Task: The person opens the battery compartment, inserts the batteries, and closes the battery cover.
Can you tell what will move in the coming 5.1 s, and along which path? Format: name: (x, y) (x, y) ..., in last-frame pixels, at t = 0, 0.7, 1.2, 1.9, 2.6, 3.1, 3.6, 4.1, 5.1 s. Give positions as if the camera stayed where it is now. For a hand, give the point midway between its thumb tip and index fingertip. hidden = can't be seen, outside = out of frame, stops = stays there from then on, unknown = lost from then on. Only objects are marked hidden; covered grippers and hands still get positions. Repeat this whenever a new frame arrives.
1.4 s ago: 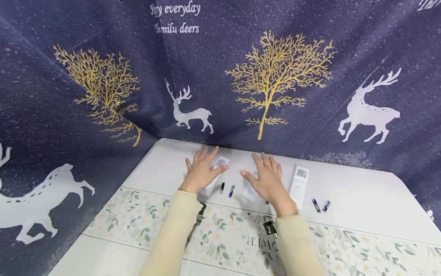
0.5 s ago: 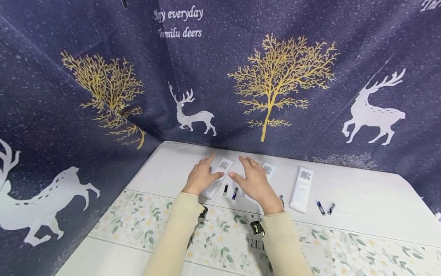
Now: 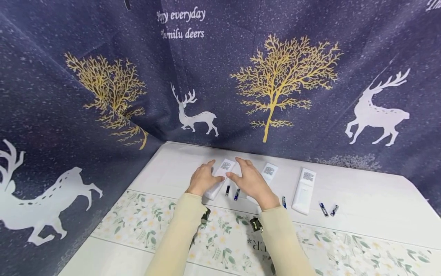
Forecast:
white remote control: (220, 179) (220, 179) (219, 178) (221, 178) (222, 165) (223, 165) stops
white battery cover: hidden hidden hidden (218, 189) (222, 178) (224, 178) stops
left hand: (218, 169) (219, 175) (219, 172) (220, 166) (215, 151) (216, 150) (216, 146) stops
right hand: (232, 165) (228, 164) (231, 163) (235, 162) (231, 162) (233, 164) (229, 167) (226, 174) (227, 175)

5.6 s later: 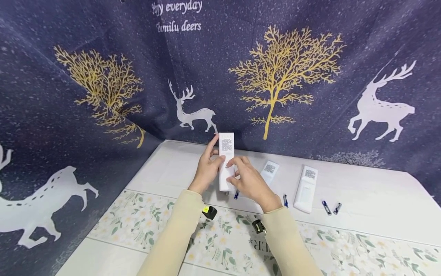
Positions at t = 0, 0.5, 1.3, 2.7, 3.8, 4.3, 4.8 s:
white battery cover: (226, 176) (226, 176) (226, 176) (224, 175) (233, 170) (239, 171) (242, 175)
right hand: (227, 174) (227, 174) (227, 174) (223, 170) (233, 166) (239, 167) (243, 170)

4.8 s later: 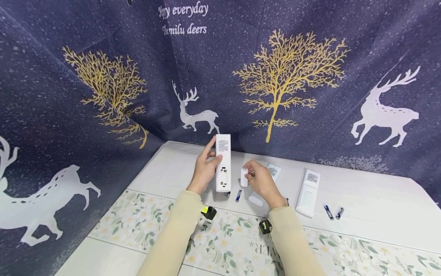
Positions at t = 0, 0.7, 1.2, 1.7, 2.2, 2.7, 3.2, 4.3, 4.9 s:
right hand: (245, 173) (247, 176) (247, 177) (247, 177) (242, 176) (232, 181) (228, 188) (228, 192) (227, 192)

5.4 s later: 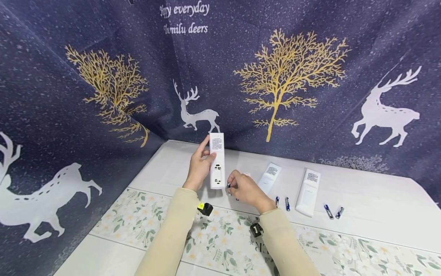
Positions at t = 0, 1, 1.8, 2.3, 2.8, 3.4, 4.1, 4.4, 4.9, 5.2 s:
blue and black battery: (229, 186) (228, 170) (219, 177) (220, 175) (219, 175) (221, 173) (223, 176) (222, 175) (221, 173) (221, 172)
right hand: (227, 188) (227, 172) (221, 180) (221, 181) (218, 183) (221, 175) (220, 176) (219, 179) (218, 175) (221, 168)

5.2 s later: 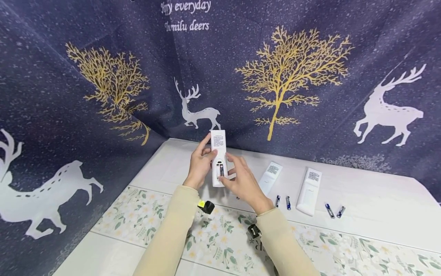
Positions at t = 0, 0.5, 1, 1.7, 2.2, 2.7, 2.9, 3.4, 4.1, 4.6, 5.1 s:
right hand: (222, 167) (224, 165) (225, 164) (228, 162) (228, 161) (235, 158) (239, 165) (241, 178) (238, 198) (237, 194) (235, 194)

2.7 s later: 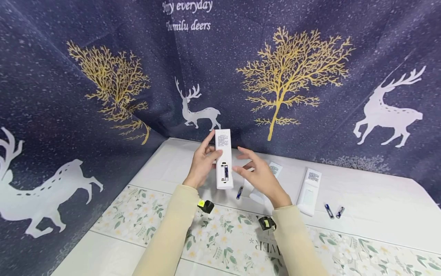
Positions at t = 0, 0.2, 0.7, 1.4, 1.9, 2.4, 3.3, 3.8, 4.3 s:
blue and black battery: (240, 192) (240, 192) (240, 192) (240, 191) (240, 189) (236, 190) (243, 171) (241, 166) (237, 165)
right hand: (235, 158) (239, 165) (241, 178) (238, 198) (237, 194) (235, 194) (239, 172) (238, 166) (232, 166)

